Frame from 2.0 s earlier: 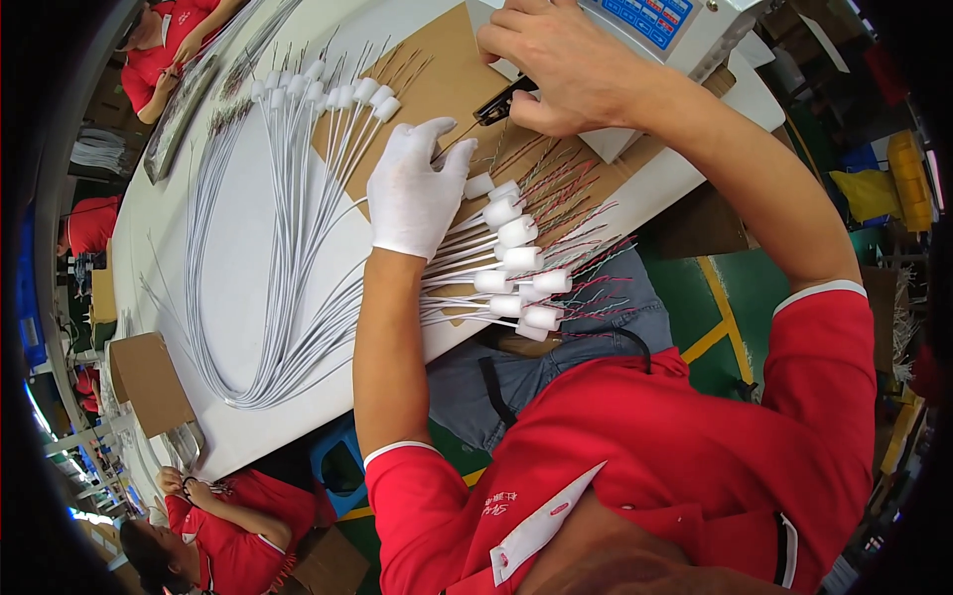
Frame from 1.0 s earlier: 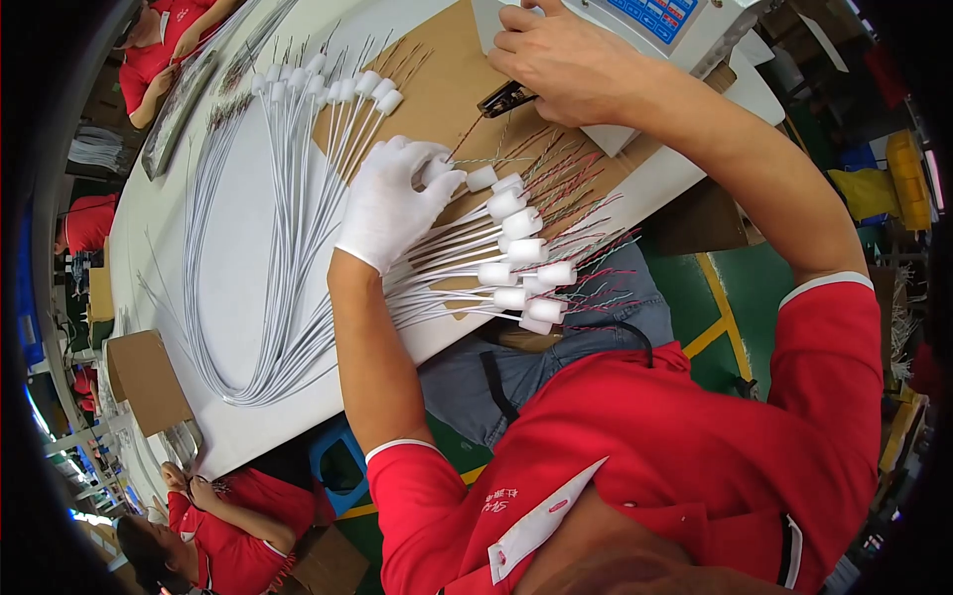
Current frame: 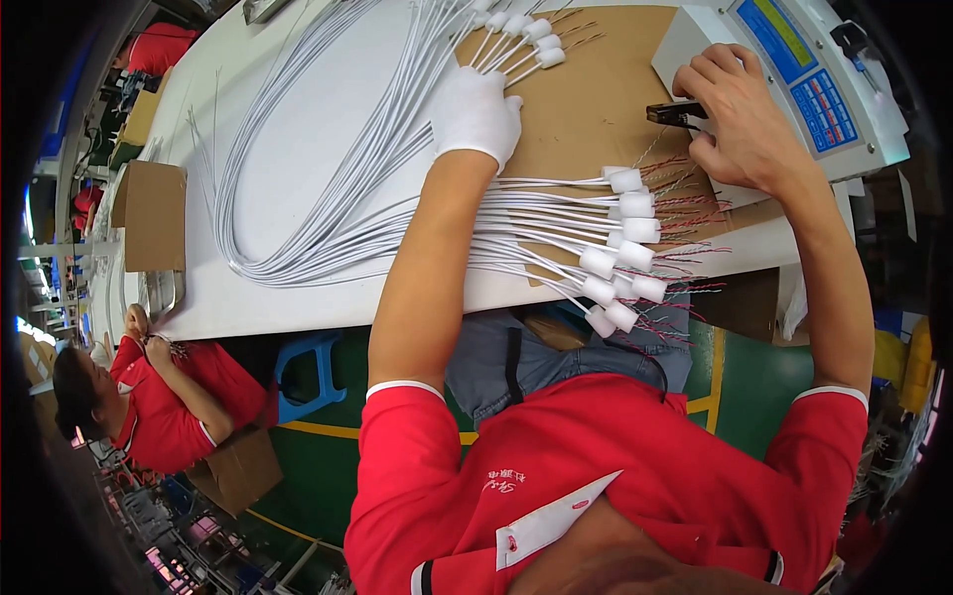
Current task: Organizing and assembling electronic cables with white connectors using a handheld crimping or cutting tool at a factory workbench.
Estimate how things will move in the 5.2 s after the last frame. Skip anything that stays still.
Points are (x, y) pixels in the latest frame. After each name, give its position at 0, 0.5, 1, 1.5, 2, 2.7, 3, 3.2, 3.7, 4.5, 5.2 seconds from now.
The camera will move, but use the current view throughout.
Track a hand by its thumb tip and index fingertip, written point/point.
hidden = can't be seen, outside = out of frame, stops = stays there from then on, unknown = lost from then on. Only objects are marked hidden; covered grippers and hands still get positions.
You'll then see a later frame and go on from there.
white cable with cylindrical connector: (551, 57) (567, 74) (575, 80) (575, 80) (575, 80) (575, 80) (575, 80) (575, 80) (571, 87) (635, 93) (622, 111)
white cable with cylindrical connector: (548, 43) (565, 59) (576, 66) stops
left hand: (521, 98)/(504, 81) (510, 84)/(494, 72) (498, 78)/(482, 67) (485, 81)/(478, 81) (475, 73)/(468, 78) (498, 81)/(488, 86) (499, 75)/(485, 81) (491, 72)/(478, 73) (588, 118)/(574, 109) (615, 124)/(615, 56) (611, 121)/(616, 65)
right hand: (714, 126)/(696, 93) (712, 125)/(694, 88) (709, 124)/(694, 87) (707, 124)/(693, 86) (700, 125)/(691, 89) (696, 125)/(690, 87) (697, 126)/(691, 88) (697, 126)/(692, 89) (702, 123)/(691, 84) (657, 96)/(659, 84) (694, 88)/(695, 63)

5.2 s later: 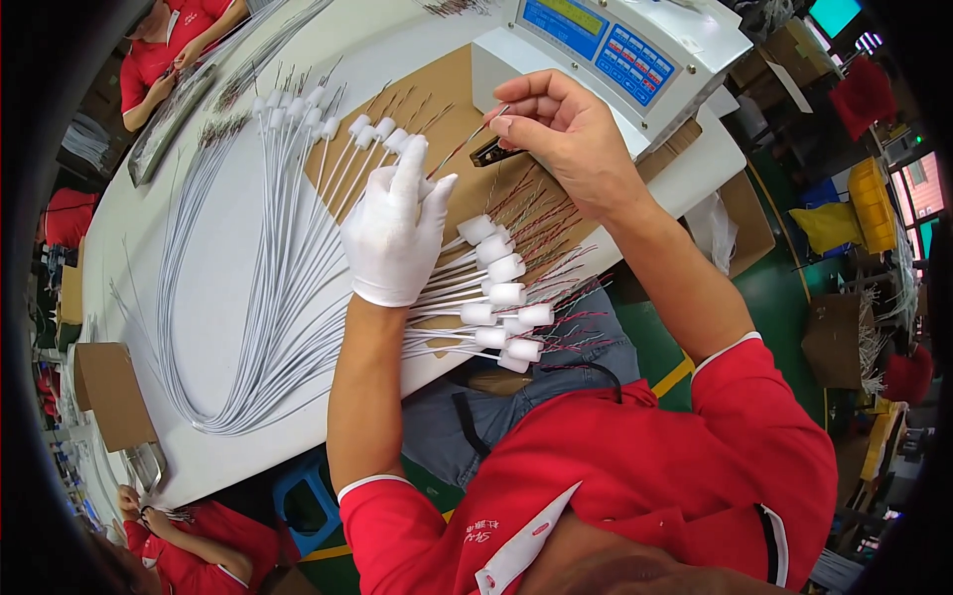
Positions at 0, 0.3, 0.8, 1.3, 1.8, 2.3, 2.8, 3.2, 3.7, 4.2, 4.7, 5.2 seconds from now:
white cable with cylindrical connector: (423, 189) (437, 194) (414, 179) (396, 189) (404, 192) (413, 197) (423, 200) (415, 199) (417, 197) (414, 196) (421, 194) (409, 188)
left hand: (446, 185)/(425, 136) (451, 189)/(443, 155) (435, 182)/(441, 192) (432, 170)/(426, 177) (443, 179)/(433, 184) (449, 182)/(449, 189) (452, 182)/(454, 181) (440, 181)/(449, 187) (440, 179)/(447, 190) (424, 175)/(430, 161) (442, 173)/(435, 166) (433, 166)/(423, 168)
right hand: (499, 120)/(497, 94) (491, 120)/(496, 91) (497, 145)/(495, 114) (486, 151)/(486, 115) (428, 175)/(418, 134) (451, 119)/(452, 83) (541, 134)/(520, 114) (535, 131)/(518, 119) (528, 132)/(517, 123) (521, 124)/(503, 95) (514, 131)/(502, 100) (520, 138)/(510, 100)

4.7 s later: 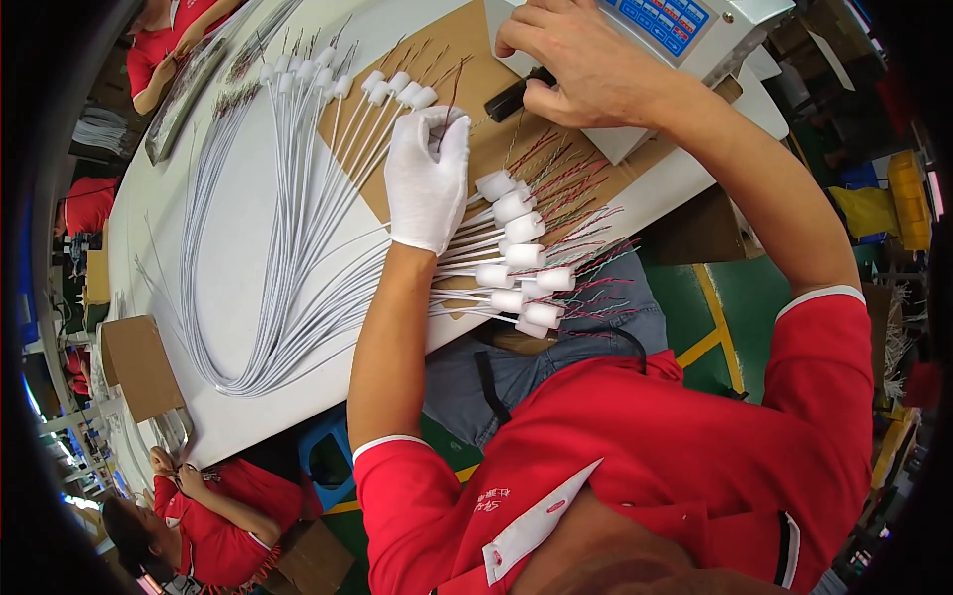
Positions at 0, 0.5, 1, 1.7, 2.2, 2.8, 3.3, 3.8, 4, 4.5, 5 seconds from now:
white cable with cylindrical connector: (436, 149) (421, 144) (426, 147) (435, 153) (441, 152) (446, 153) (442, 155) (444, 190) (482, 184) stops
left hand: (458, 126)/(451, 119) (448, 119)/(439, 122) (449, 120)/(448, 118) (466, 135)/(466, 133) (474, 133)/(465, 125) (484, 141)/(465, 120) (478, 157)/(454, 132) (471, 208)/(463, 181) (513, 200)/(510, 165) (511, 187)/(506, 154) (514, 186)/(506, 153)
right hand: (533, 81)/(520, 48) (540, 88)/(528, 48) (543, 81)/(533, 74) (539, 80)/(529, 73) (547, 94)/(534, 73) (534, 89)/(519, 50) (540, 77)/(525, 45) (550, 81)/(539, 69) (550, 89)/(535, 70) (523, 154)/(479, 139) (505, 167)/(490, 142)

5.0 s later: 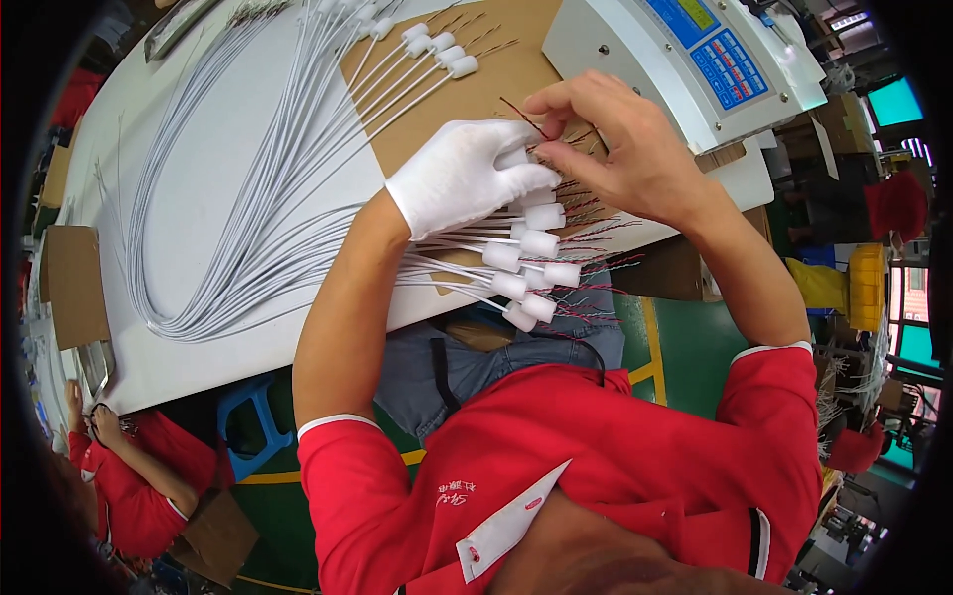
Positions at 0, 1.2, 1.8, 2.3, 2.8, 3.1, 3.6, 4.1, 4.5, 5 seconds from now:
white cable with cylindrical connector: (463, 67) (463, 67) (466, 71) (504, 67) (498, 110) (492, 109) (496, 114) (475, 118) (464, 109) (451, 102)
left hand: (545, 173)/(540, 141) (545, 185)/(533, 165) (413, 107)/(404, 108) (475, 89)/(462, 35) (515, 128)/(522, 55) (516, 119)/(512, 45) (512, 122)/(518, 55) (498, 115)/(499, 97) (493, 125)/(488, 139) (498, 102)/(489, 103)
right hand: (549, 151)/(545, 123) (578, 158)/(574, 142) (577, 168)/(564, 164) (576, 132)/(570, 121) (558, 94)/(552, 75) (604, 73)/(609, 47) (605, 63)/(613, 40) (586, 63)/(597, 36) (566, 114)/(567, 74) (571, 107)/(588, 79)

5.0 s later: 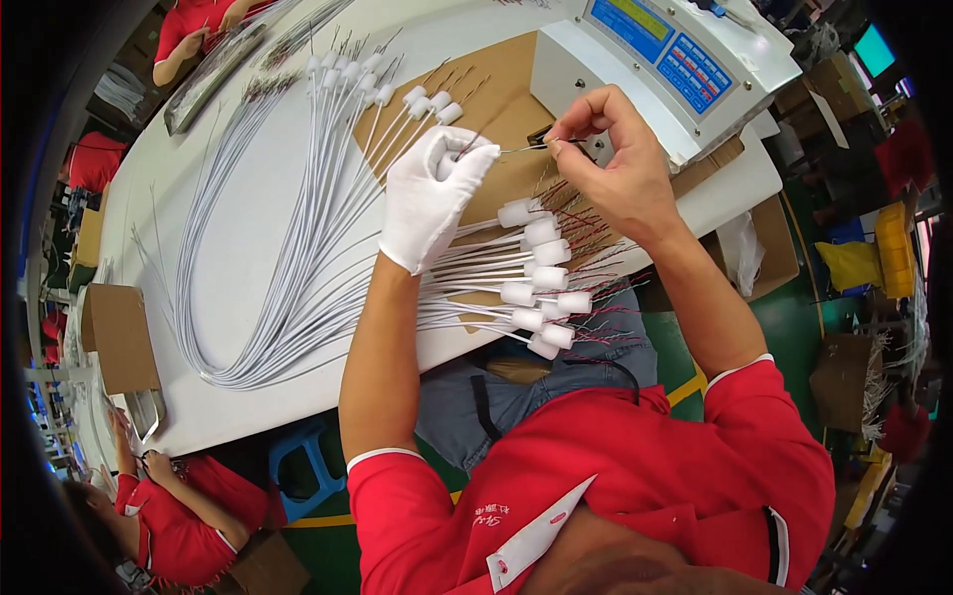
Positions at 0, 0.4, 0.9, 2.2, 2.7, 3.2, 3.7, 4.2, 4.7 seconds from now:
white cable with cylindrical connector: (451, 161) (461, 165) (466, 172) (475, 173) (474, 174) (474, 173) (473, 161) (477, 168) (482, 170)
left hand: (491, 154)/(486, 155) (500, 157)/(491, 154) (509, 166)/(508, 159) (498, 164)/(496, 161) (493, 165)/(490, 163) (492, 161)/(491, 159) (495, 157)/(491, 139) (503, 163)/(492, 142) (508, 164)/(495, 142)
right hand: (556, 146)/(566, 118) (501, 151)/(499, 103) (495, 157)/(485, 113) (589, 140)/(581, 110) (583, 134)/(571, 116) (581, 134)/(570, 113) (571, 104)/(563, 78) stops

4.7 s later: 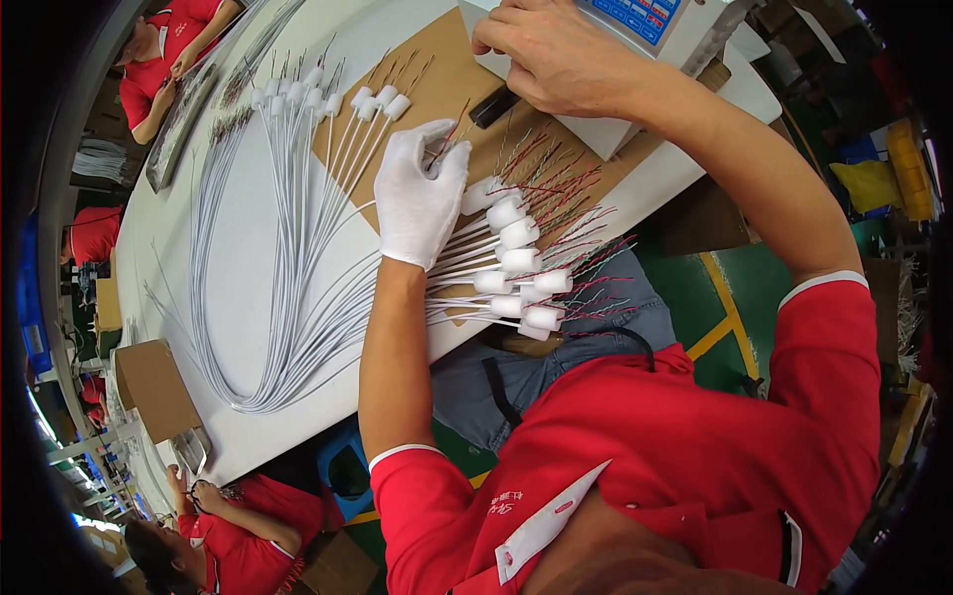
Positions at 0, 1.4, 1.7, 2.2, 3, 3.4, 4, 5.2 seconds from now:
white cable with cylindrical connector: (433, 164) (433, 175) (434, 170) (438, 168) (440, 164) (442, 158) (377, 190) (424, 179)
black spring test clip: (493, 106) (494, 109) (492, 109) (494, 108) (493, 107) (491, 107) (449, 132) (485, 110)
left hand: (463, 148)/(445, 128) (462, 146)/(462, 140) (461, 144)/(461, 137) (465, 142)/(464, 130) (472, 148)/(455, 130) (473, 152)/(452, 122) (395, 178)/(394, 158) (439, 187)/(436, 148)
right hand: (508, 68)/(490, 49) (519, 85)/(515, 79) (517, 86)/(513, 83) (521, 84)/(515, 80) (517, 82)/(497, 52) (512, 91)/(491, 56) (501, 129)/(485, 104) (520, 91)/(505, 83)

